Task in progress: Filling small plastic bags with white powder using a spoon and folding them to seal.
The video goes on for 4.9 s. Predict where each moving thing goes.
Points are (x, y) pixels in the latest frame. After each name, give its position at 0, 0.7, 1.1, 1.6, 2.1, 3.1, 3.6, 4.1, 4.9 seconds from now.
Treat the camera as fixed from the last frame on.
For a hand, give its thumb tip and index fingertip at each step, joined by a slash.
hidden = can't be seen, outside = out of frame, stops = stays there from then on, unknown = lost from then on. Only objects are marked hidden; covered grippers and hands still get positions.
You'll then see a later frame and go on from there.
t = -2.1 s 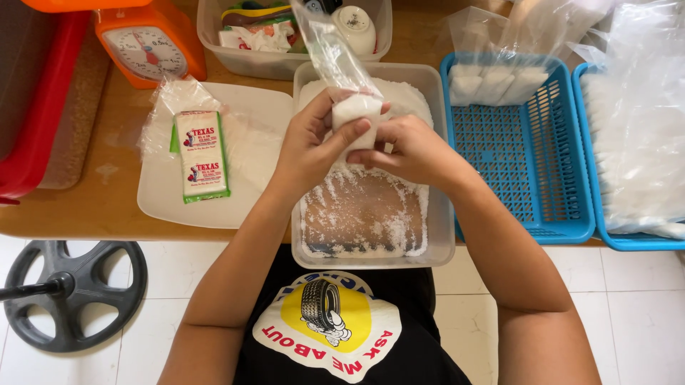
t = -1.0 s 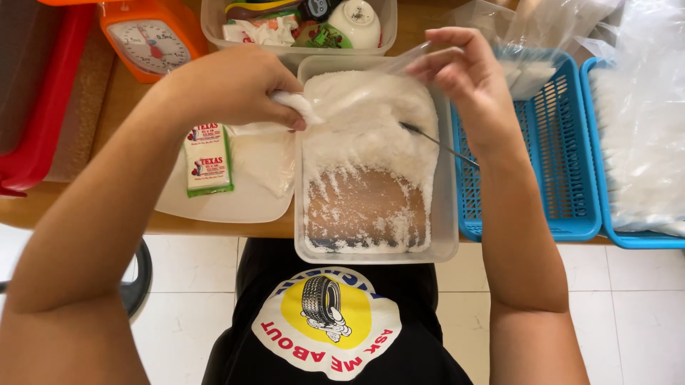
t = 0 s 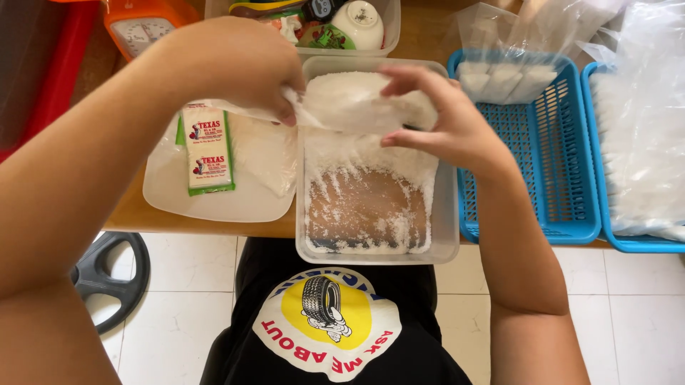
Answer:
small clear plastic bag of white powder: (316, 113) (332, 100) (334, 97) (337, 98) (336, 96) (336, 100) (337, 100) (320, 99) (366, 109)
left hand: (291, 124)/(275, 112) (297, 105)/(289, 83) (298, 105)/(290, 73) (298, 104)/(285, 84) (292, 100)/(283, 79) (293, 103)/(277, 94) (291, 99)/(275, 92) (277, 101)/(261, 92) (363, 143)/(367, 144)
right hand: (382, 146)/(380, 70) (377, 124)/(386, 122) (376, 125)/(388, 126) (375, 124)/(388, 126) (374, 124)/(386, 127) (375, 125)/(385, 128) (374, 126)/(383, 128) (366, 137)/(382, 127) (452, 63)/(429, 57)

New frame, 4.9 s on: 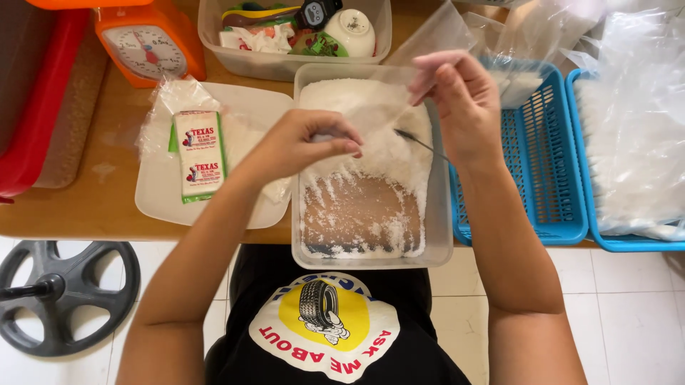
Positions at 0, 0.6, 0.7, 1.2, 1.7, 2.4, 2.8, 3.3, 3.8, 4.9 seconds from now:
small clear plastic bag of white powder: (359, 115) (360, 100) (358, 96) (351, 88) (344, 90) (357, 94) (362, 101) (373, 107) (358, 101) (370, 133)
left hand: (356, 149)/(359, 150) (337, 75)/(374, 77) (333, 73)/(375, 67) (371, 125)/(361, 97) (359, 115)/(353, 94) (372, 125)/(365, 110) (374, 121)/(373, 103) (391, 143)/(386, 102) (380, 125)/(385, 91) (380, 157)/(387, 150)
right hand: (442, 70)/(419, 65) (358, 161)/(362, 150) (354, 151)/(360, 155) (358, 143)/(365, 141) (362, 130)/(380, 145) (352, 152)/(355, 167) (346, 169)/(339, 162) (351, 150)/(359, 174) (350, 152)/(360, 173) (397, 143)/(355, 91)

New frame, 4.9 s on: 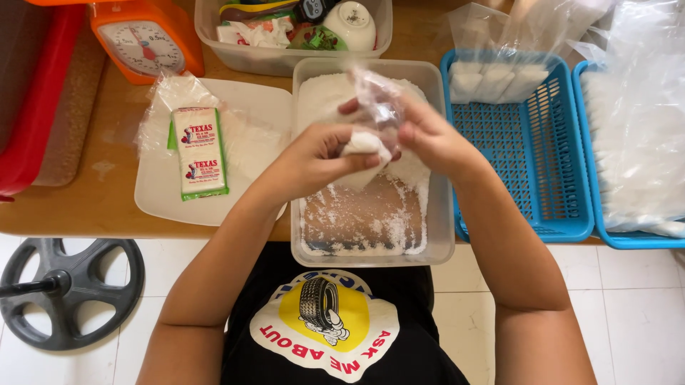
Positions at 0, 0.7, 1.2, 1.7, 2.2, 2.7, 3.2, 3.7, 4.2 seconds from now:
small clear plastic bag of white powder: (371, 128) (380, 118) (333, 123) (315, 108) (331, 108) (342, 110) (341, 114) (333, 108) (298, 88)
left hand: (381, 152)/(389, 145) (375, 155)/(378, 153) (303, 146)/(283, 135) (285, 119)/(272, 89) (297, 116)/(280, 100) (307, 115)/(291, 99) (313, 113)/(297, 97) (299, 110)/(284, 94) (264, 109)/(260, 112)
right hand: (399, 138)/(356, 85) (456, 62)/(431, 50) (390, 119)/(413, 26) (376, 126)/(386, 128) (371, 128)/(382, 125) (371, 129)/(381, 122) (364, 131)/(376, 128) (367, 130)/(379, 128) (436, 74)/(435, 16)

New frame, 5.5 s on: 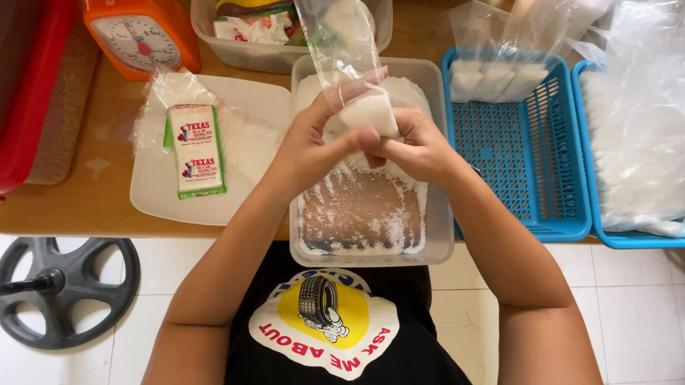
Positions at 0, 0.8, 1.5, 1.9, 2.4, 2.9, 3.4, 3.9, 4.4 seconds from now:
small clear plastic bag of white powder: (360, 94) (351, 87) (357, 90) (364, 97) (375, 102) (368, 86) (378, 93) (371, 91) (360, 82)
left hand: (378, 132)/(382, 75) (355, 115)/(355, 87) (367, 120)/(365, 93) (369, 123)/(372, 96) (388, 135)/(385, 120) (375, 90)/(356, 111) (387, 113)/(399, 69) (382, 120)/(390, 71) (376, 100)/(387, 59)
right hand: (362, 138)/(368, 150) (366, 126)/(371, 138) (380, 107)/(386, 126) (385, 111)/(383, 93) (381, 104)/(391, 102) (366, 138)/(362, 122) (363, 130)/(363, 155) (378, 121)/(378, 155) (382, 114)/(373, 142)

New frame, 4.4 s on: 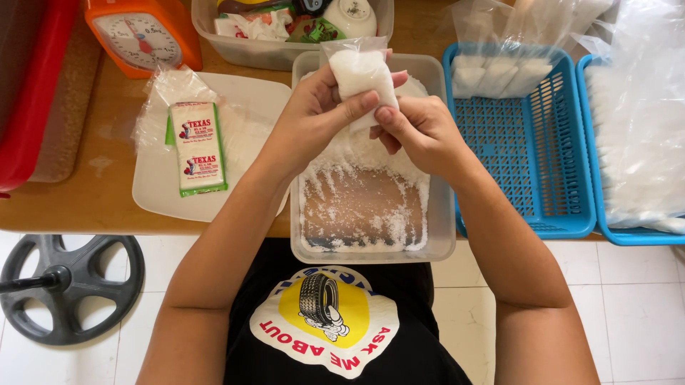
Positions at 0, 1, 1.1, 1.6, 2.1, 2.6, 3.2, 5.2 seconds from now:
small clear plastic bag of white powder: (361, 77) (373, 85) (371, 84) (380, 109) (386, 127) (381, 133) (389, 128) (354, 99)
left hand: (376, 95)/(387, 53) (385, 103)/(397, 72) (382, 101)/(395, 77) (383, 140)/(396, 126) (390, 145)/(405, 129) (392, 140)/(382, 146) (389, 148)/(400, 142) unknown
right hand: (383, 110)/(374, 139) (382, 118)/(380, 151) (382, 117)/(371, 147) (381, 112)/(357, 122) (398, 89)/(386, 69) (376, 100)/(361, 76) (429, 70)/(410, 44) (369, 114)/(386, 109)

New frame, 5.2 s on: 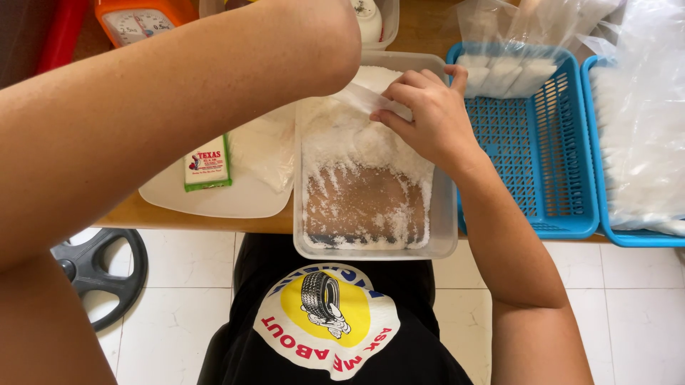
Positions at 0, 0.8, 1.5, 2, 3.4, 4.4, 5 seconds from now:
small clear plastic bag of white powder: (359, 98) (303, 82) (382, 120) (375, 120) (383, 140) (379, 156) (385, 163)
right hand: (373, 113)/(390, 109) (387, 112)/(393, 98) (449, 56)/(458, 51) unknown

